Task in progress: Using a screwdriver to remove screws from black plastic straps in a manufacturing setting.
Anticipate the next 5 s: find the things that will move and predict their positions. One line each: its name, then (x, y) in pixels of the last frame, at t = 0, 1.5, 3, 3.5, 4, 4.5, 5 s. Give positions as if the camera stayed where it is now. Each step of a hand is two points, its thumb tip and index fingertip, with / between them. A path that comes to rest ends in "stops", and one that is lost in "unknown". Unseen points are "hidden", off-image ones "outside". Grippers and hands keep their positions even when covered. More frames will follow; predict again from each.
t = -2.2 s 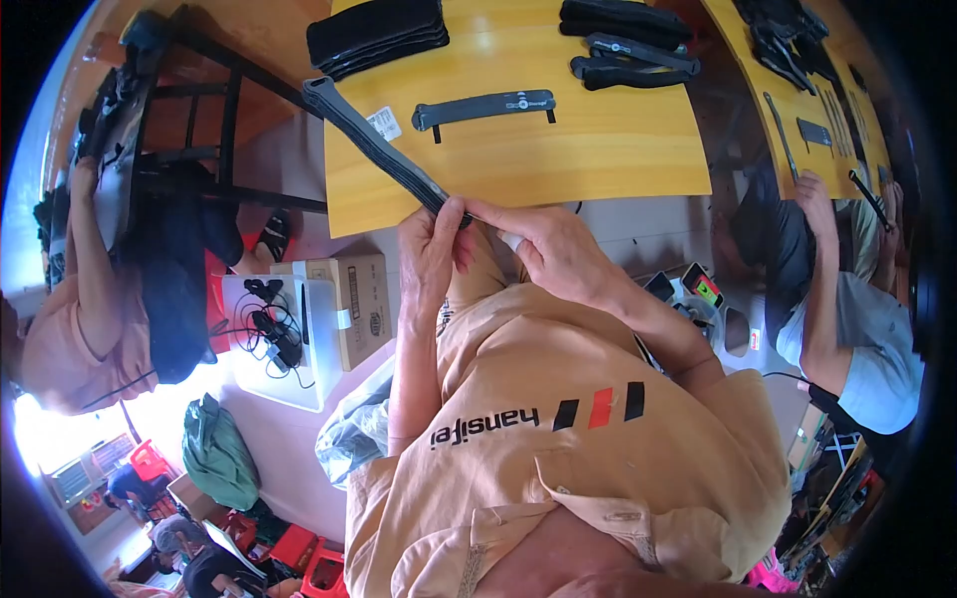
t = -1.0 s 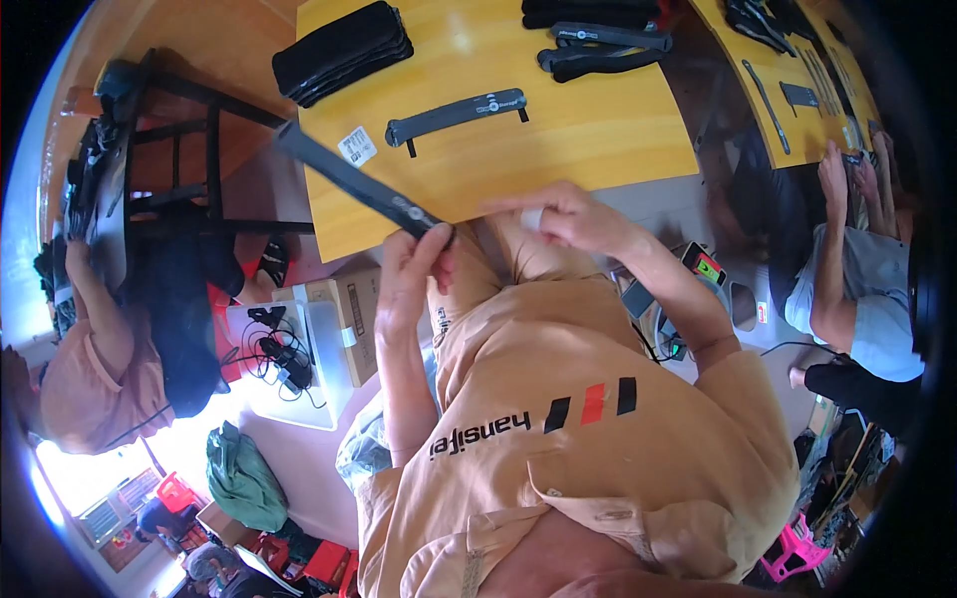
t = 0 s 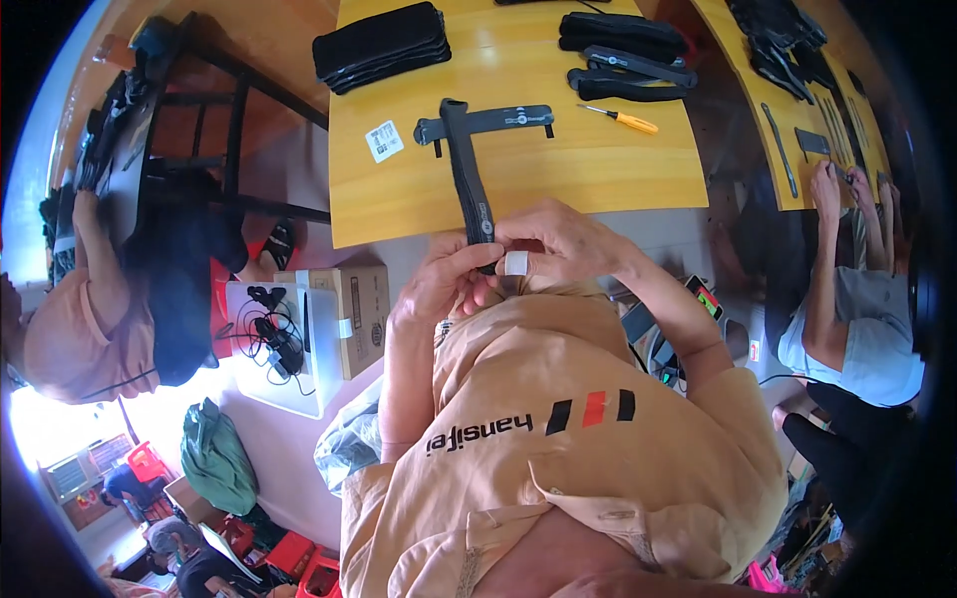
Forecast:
bundle of black straps: (470, 182) (515, 282) (367, 189) stops
black strap with white logo: hidden (627, 151) (508, 220) (497, 192) (484, 150) (487, 140) (486, 139)
left hand: (491, 241)/(494, 267) (473, 357)/(450, 379) (512, 236)/(512, 213) (440, 206)/(444, 204) (421, 162)/(425, 156) (422, 154)/(421, 149) (422, 150)/(420, 146)
right hand: (506, 267)/(512, 256) (697, 77)/(685, 85) (574, 208)/(553, 203) (576, 174)/(568, 168) (559, 143)/(552, 136) (556, 135)/(555, 126) (558, 133)/(557, 127)

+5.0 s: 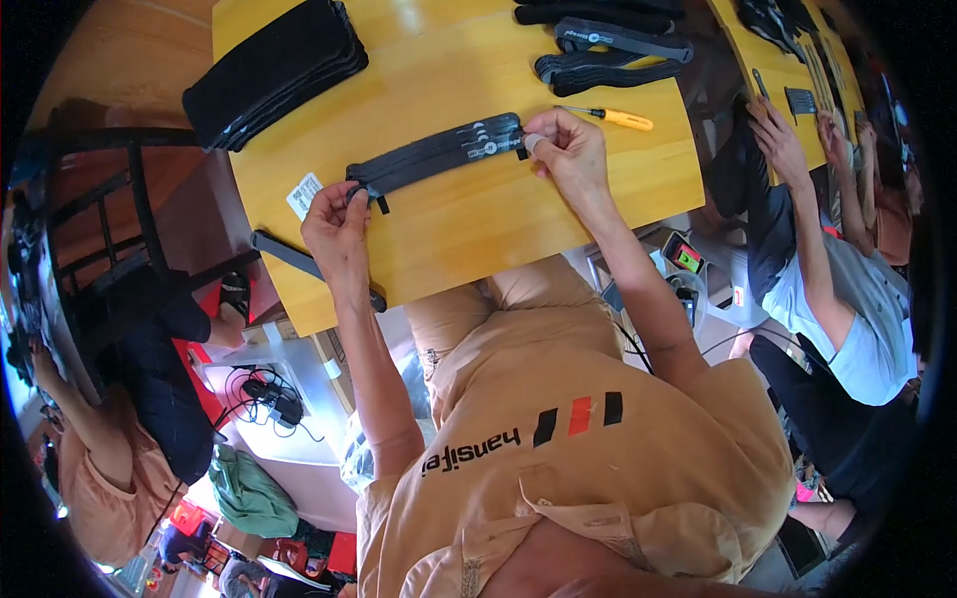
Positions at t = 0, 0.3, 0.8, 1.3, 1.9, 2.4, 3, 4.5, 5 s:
black strap with white logo: (438, 163) (439, 161) (439, 159) (439, 160) (439, 160) (438, 160) (442, 158) (427, 180) (427, 180)
left hand: (362, 193)/(357, 187) (361, 192)/(355, 187) (360, 191)/(355, 186) (361, 190)/(355, 186) (359, 192)/(354, 186) (360, 189)/(353, 185) (357, 183)/(346, 182) (407, 181)/(348, 154) (341, 265)/(315, 273)
right hand: (528, 140)/(527, 132) (526, 139)/(525, 129) (527, 138)/(525, 129) (527, 138)/(525, 129) (525, 138)/(523, 131) (523, 139)/(522, 129) (520, 130)/(519, 125) (484, 170)/(490, 117) (555, 163)/(547, 135)

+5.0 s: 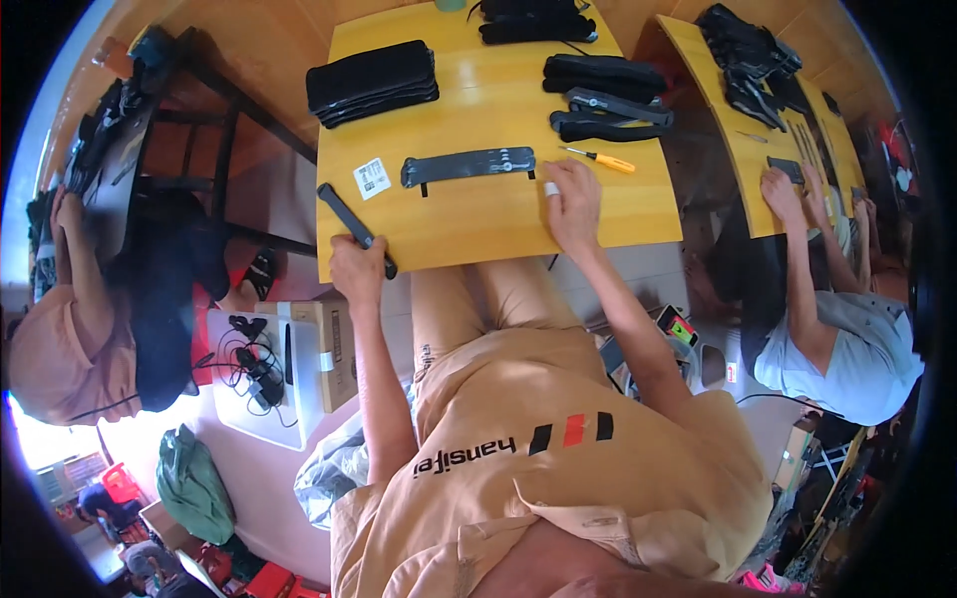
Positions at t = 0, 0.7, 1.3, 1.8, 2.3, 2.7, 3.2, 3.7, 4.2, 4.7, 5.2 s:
yellow-handled screwdriver: (601, 158) (557, 225) (492, 249) (475, 274) (482, 280) (486, 280) (487, 279) (487, 279) (488, 279) (488, 278) (516, 299)
bundle of black straps: (356, 229) (358, 242) (387, 219) (364, 232) (355, 230) (341, 227) (328, 242) (334, 241) (347, 220) (367, 209) (370, 213)
left hand: (376, 239)/(352, 242) (390, 240)/(392, 242) (433, 242)/(453, 231) (407, 249)/(427, 237) (414, 251)/(426, 236) (423, 254)/(424, 234) (437, 261)/(424, 236) (439, 256)/(429, 236) (437, 249)/(433, 232) (436, 249)/(441, 241) (442, 251)/(455, 252)
right hand: (559, 189)/(555, 164) (542, 226)/(536, 208) (474, 263)/(457, 244) (503, 280)/(467, 248) (504, 285)/(462, 256) (512, 288)/(465, 260) (509, 287)/(465, 258) (516, 287)/(461, 253) (506, 277)/(453, 250) (500, 284)/(457, 255) (499, 287)/(462, 255)

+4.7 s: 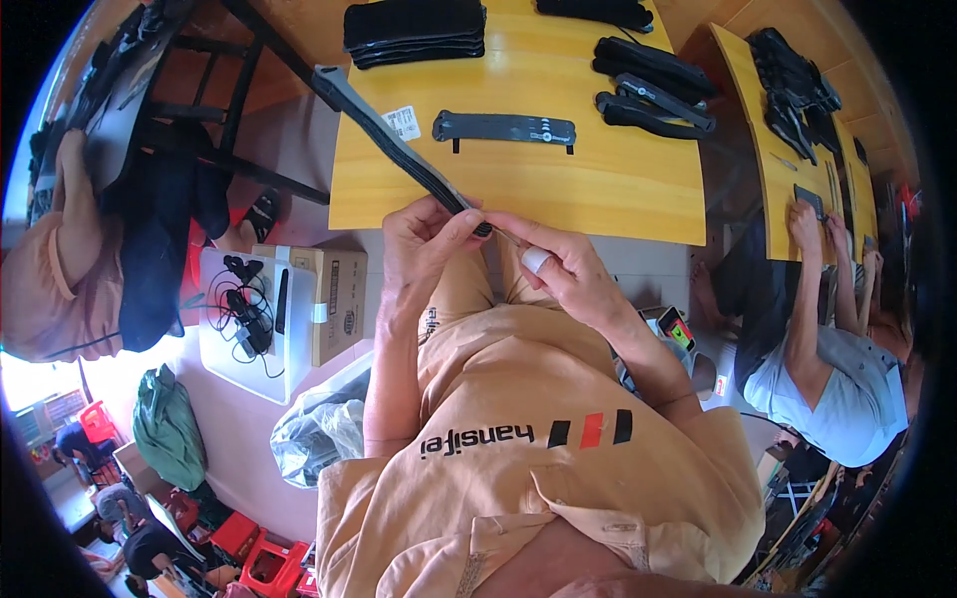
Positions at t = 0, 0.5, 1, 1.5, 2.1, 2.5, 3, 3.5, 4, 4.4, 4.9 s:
yellow-handled screwdriver: (520, 247) (548, 273) hidden hidden hidden (568, 292) (541, 257) (566, 293) (543, 259) (564, 292) (554, 292)
bundle of black straps: (401, 152) (402, 158) (424, 152) (460, 151) (474, 156) (458, 153) (452, 145) (473, 157) (452, 145) (439, 132) (431, 133)
left hand: (468, 207)/(474, 200) (474, 211)/(486, 214) (482, 213)/(495, 220) (491, 218)/(498, 223) (501, 230)/(496, 258) (495, 226)/(500, 256) (499, 224)/(494, 257) (481, 216)/(482, 256) (486, 212)/(492, 244) (500, 222)/(498, 250) (490, 210)/(488, 242)
right hand: (530, 255)/(491, 217) (529, 258)/(494, 218) (535, 258)/(502, 218) (533, 260)/(502, 225) (540, 269)/(509, 234) (538, 269)/(509, 228) (535, 264)/(510, 219) (534, 265)/(506, 223) (539, 273)/(513, 210) (539, 277)/(509, 222) (528, 258)/(496, 215)

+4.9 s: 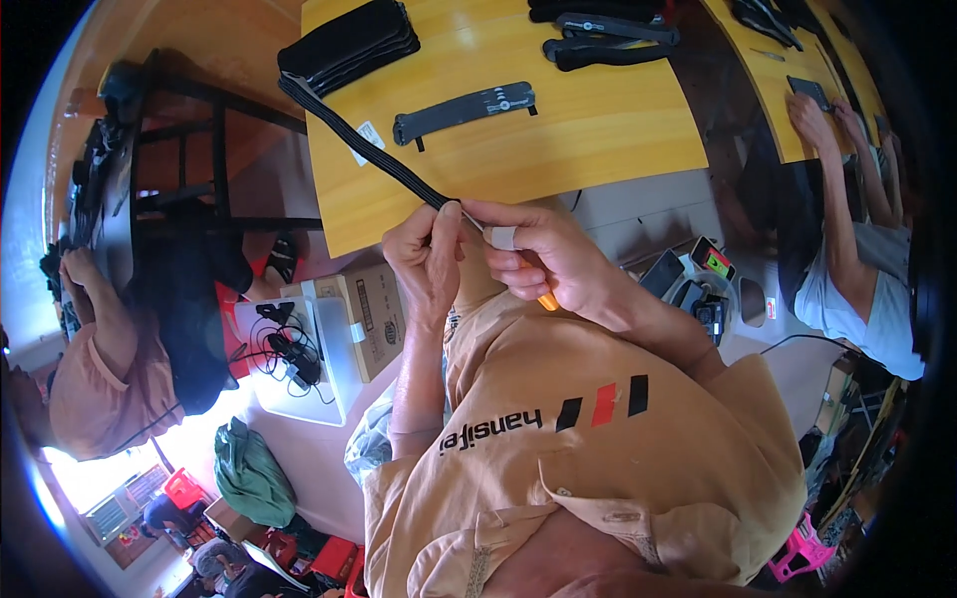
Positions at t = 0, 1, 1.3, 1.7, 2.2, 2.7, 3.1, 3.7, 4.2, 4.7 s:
yellow-handled screwdriver: (525, 271) (576, 96) (581, 73) (608, 65) stops
bundle of black straps: (369, 152) (362, 187) (410, 177) (423, 172) (433, 168) (456, 203) (501, 254) (333, 215) (347, 200) (347, 200)
black strap with white logo: hidden hidden hidden hidden hidden (496, 234) (658, 112) (665, 39) (624, 47) (516, 218)
left hand: (450, 204)/(460, 235) (384, 243)/(395, 280) (418, 229)/(423, 275) (446, 228)/(455, 267) (466, 239)/(470, 279) (462, 236)/(453, 291) (417, 340)/(407, 350) (347, 255)/(356, 278) (384, 230)/(405, 249) (502, 206)/(520, 190)
right hand: (502, 239)/(460, 206) (612, 120)/(592, 89) (602, 88)/(585, 66) (495, 227)/(493, 218) (491, 254)/(490, 258) (506, 200)/(520, 228) (743, 51)/(749, 79) (763, 56)/(756, 81) (716, 77)/(710, 56) (586, 217)/(565, 204)

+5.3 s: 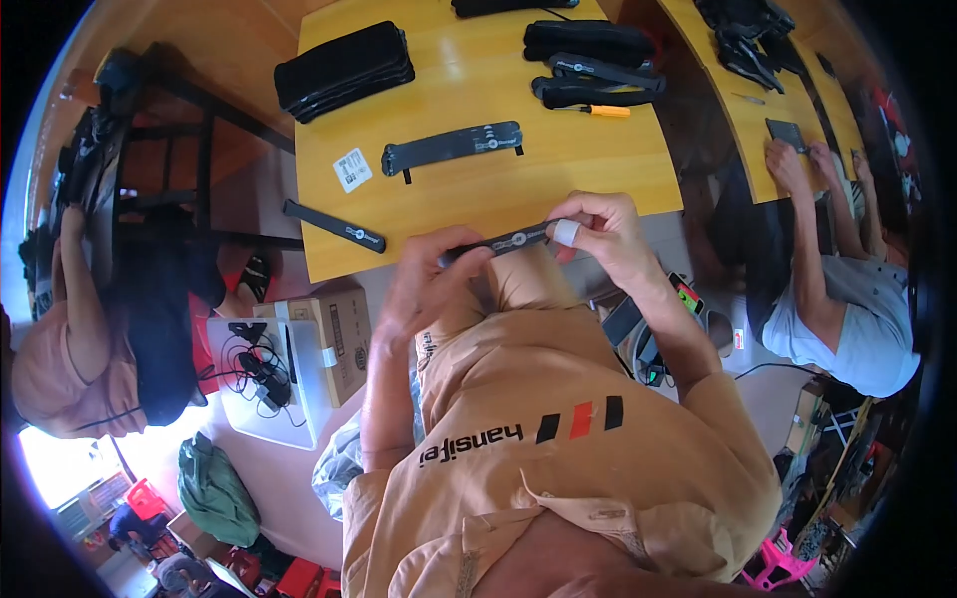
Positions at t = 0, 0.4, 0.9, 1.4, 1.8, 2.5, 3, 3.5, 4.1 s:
black strap with white logo: (490, 247) (465, 198) (457, 166) stops
left hand: (483, 254)/(482, 252) (404, 216)/(407, 213) (394, 178)/(394, 178) stops
right hand: (553, 229)/(546, 223) (548, 186)/(542, 183) (529, 151)/(526, 147) stops

